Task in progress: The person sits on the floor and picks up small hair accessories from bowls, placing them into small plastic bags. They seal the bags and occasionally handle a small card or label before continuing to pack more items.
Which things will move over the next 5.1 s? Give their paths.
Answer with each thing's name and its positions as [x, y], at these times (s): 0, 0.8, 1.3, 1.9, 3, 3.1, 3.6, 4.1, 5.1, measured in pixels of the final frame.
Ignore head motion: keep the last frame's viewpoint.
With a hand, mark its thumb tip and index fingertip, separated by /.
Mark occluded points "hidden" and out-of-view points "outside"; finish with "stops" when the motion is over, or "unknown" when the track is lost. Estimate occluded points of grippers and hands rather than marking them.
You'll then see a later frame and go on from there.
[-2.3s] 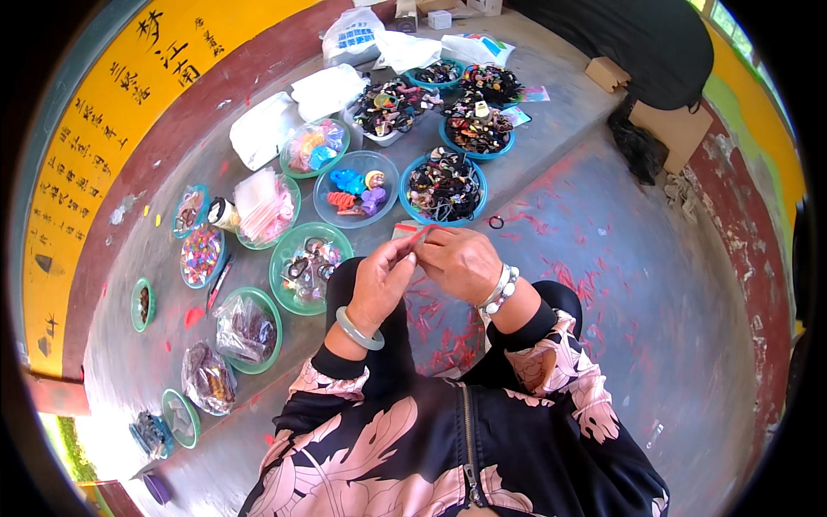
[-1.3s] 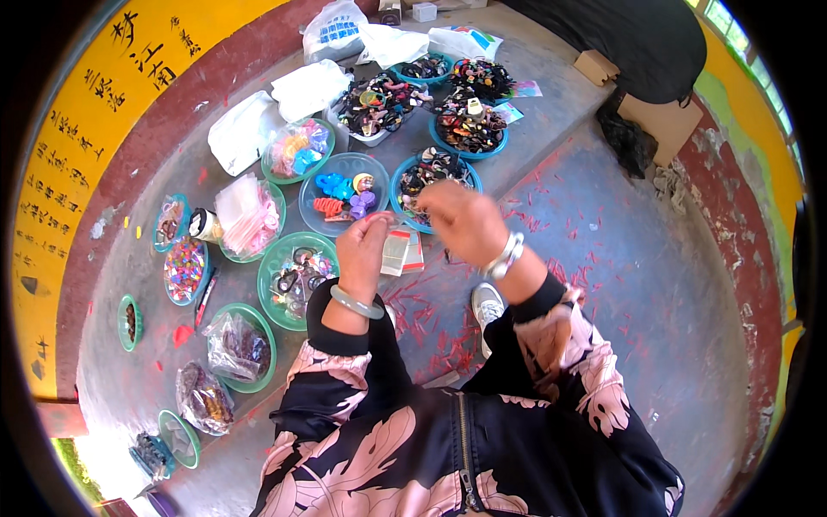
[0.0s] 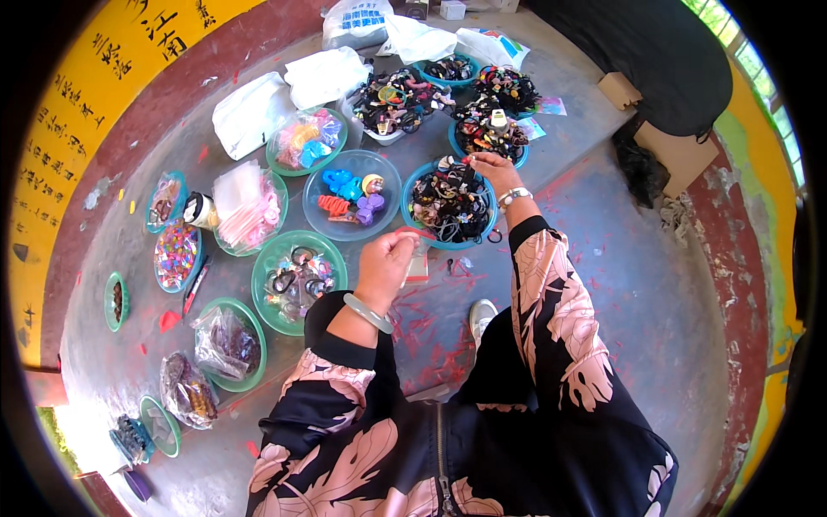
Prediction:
small clear plastic bag: [415, 246] [410, 244] [423, 250] [430, 258] [433, 262] [434, 262] [434, 265] [429, 258] [435, 263]
black hair tie with red and pearl beads: [467, 162] [483, 231] [438, 251] [441, 255] [450, 253] [452, 254] [454, 265] [442, 248] [451, 257]
thin red adhesive backing strip: [417, 233] [409, 229] [419, 239] [428, 245] [431, 244] [431, 243] [431, 246] [426, 237] [431, 244]
left hand: [408, 239]/[416, 240] [410, 237]/[417, 241] [424, 248]/[427, 251] [429, 245]/[436, 250] unknown
right hand: [471, 161]/[469, 156] [484, 212]/[474, 194] [450, 251]/[445, 243] [451, 249]/[443, 249] [467, 256]/[460, 235] [468, 253]/[461, 240] [469, 254]/[462, 243] [456, 242]/[466, 236] [472, 247]/[463, 245]

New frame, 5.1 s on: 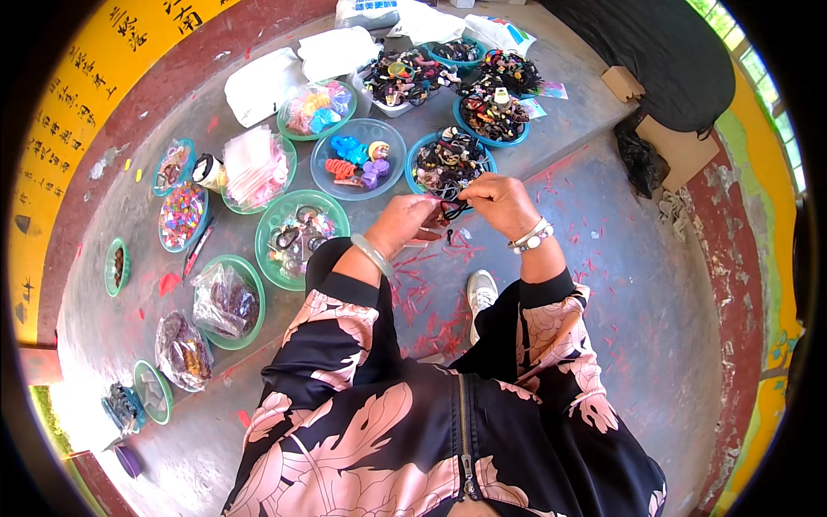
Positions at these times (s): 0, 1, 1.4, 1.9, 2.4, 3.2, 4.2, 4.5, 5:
black hair tie with red and pearl beads: [451, 208] [447, 212] [442, 218] [439, 224] [436, 218] [432, 223] [439, 231] [437, 221] [437, 213]
thin red adhesive backing strip: [433, 196] [433, 199] [432, 198] [433, 199] [436, 196] [438, 195] [437, 195] [433, 186] [435, 178]
left hand: [433, 200]/[447, 207] [437, 202]/[448, 210] [437, 198]/[447, 210] [436, 199]/[447, 210] [432, 192]/[445, 205] [432, 192]/[448, 200] [442, 206]/[453, 201] [433, 192]/[445, 188] [424, 187]/[436, 185]
right hand: [472, 199]/[463, 196] [464, 205]/[458, 197] [460, 202]/[452, 198] [454, 214]/[444, 211] [452, 205]/[446, 197] [452, 216]/[446, 211] [451, 207]/[445, 200] [448, 197]/[443, 182] [445, 191]/[447, 185]

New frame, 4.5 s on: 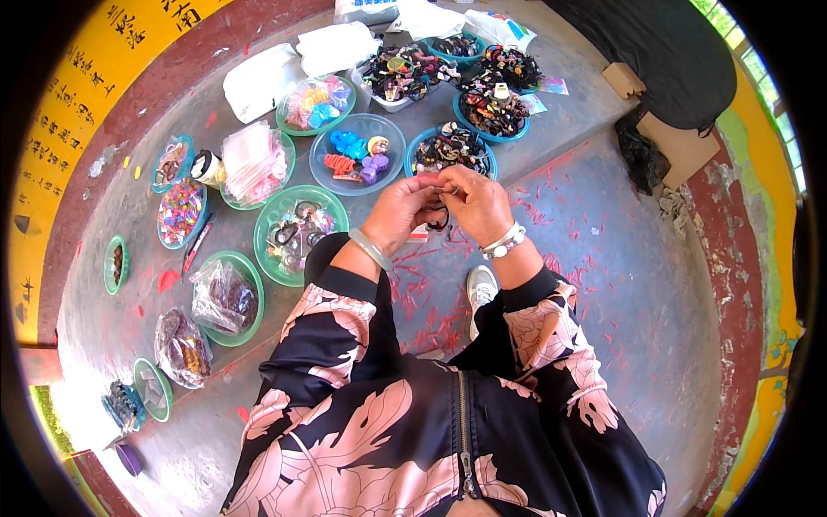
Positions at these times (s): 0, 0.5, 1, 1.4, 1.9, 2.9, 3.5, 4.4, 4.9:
left hand: [432, 187]/[445, 183] [424, 182]/[436, 180] [423, 181]/[432, 175] [419, 179]/[431, 174] [418, 178]/[433, 177] [427, 184]/[438, 180] [434, 197]/[442, 189] [437, 202]/[443, 194] [432, 193]/[440, 188]
right hand: [447, 192]/[443, 177] [445, 186]/[446, 180] [451, 180]/[451, 181] [454, 174]/[453, 179] [459, 174]/[453, 177] [449, 183]/[446, 178] [444, 192]/[449, 189] [446, 195]/[450, 198] [446, 192]/[444, 189]

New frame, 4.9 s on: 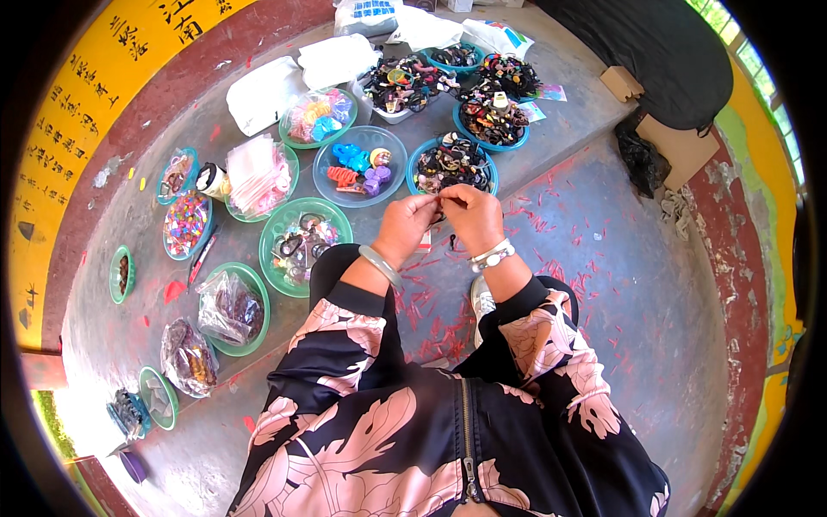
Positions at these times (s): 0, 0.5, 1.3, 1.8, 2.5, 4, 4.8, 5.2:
thin red adhesive backing strip: [437, 198] [438, 198] [440, 198] [440, 194] [441, 198] [482, 201] hidden hidden
left hand: [434, 203]/[441, 198] [435, 209]/[440, 197] [434, 205]/[440, 202] [433, 201]/[439, 200] [436, 206]/[441, 201] [430, 199]/[441, 200] [418, 197]/[428, 198] [422, 197]/[432, 198]
right hand: [447, 202]/[446, 199] [445, 201]/[446, 199] [447, 199]/[448, 194] [446, 198]/[445, 194] [450, 201]/[450, 198] [506, 195]/[502, 196] [563, 220]/[568, 218] [570, 216]/[571, 207]

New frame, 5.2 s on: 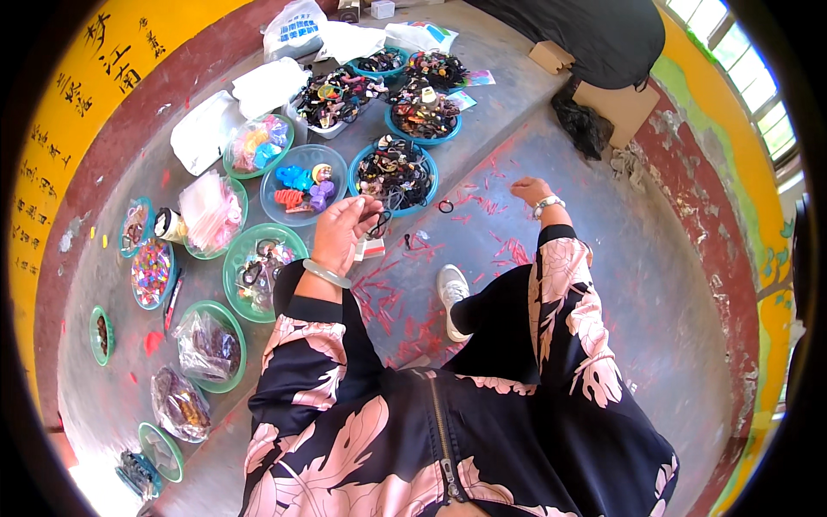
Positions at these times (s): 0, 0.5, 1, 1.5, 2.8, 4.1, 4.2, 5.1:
right hand: [514, 192]/[514, 182] [532, 168]/[517, 170] [471, 168]/[462, 167] [391, 200]/[391, 198] [402, 203]/[393, 200] [392, 202]/[391, 199] [393, 201]/[393, 199] [401, 204]/[400, 201]

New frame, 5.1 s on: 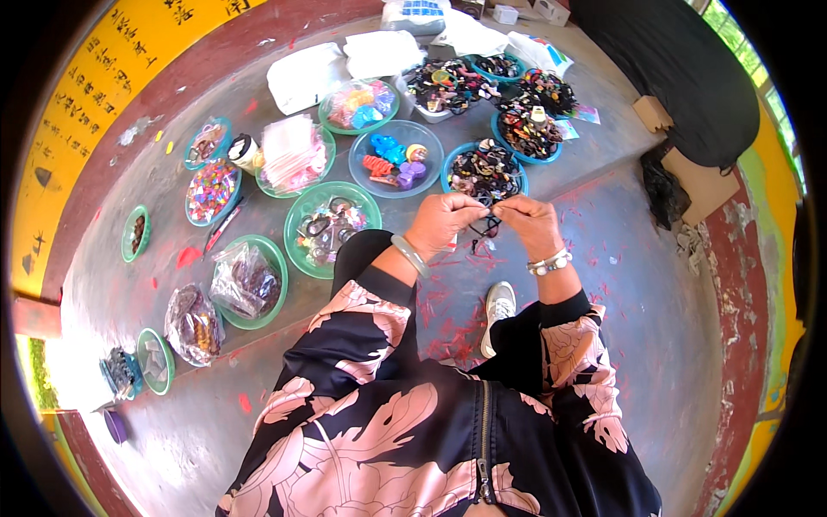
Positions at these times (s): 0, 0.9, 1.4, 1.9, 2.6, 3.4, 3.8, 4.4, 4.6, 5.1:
small clear plastic bag: [486, 225] [483, 223] [473, 202] [483, 219] [479, 200] [473, 196] [437, 182] [321, 266] [333, 252] [334, 243]
black hair tie with red and pearl beads: [486, 227] [482, 228] [470, 201] [480, 222] [477, 203] [469, 196] [433, 182] [320, 267] [332, 254] [333, 244]
left hand: [480, 214]/[482, 212] [471, 200]/[473, 206] [448, 182]/[457, 184] [462, 187]/[473, 194] [456, 184]/[468, 185] [439, 177]/[452, 180] [404, 170]/[416, 170] [296, 260]/[302, 260] [306, 248]/[311, 251] [328, 254]/[329, 258]
right hand: [497, 212]/[496, 209] [504, 196]/[496, 203] [486, 217]/[485, 217] [500, 224]/[497, 221] [510, 193]/[500, 192] [504, 198]/[501, 203] [511, 185]/[502, 195] [493, 199]/[488, 210] [491, 200]/[486, 211] [486, 205]/[482, 214]

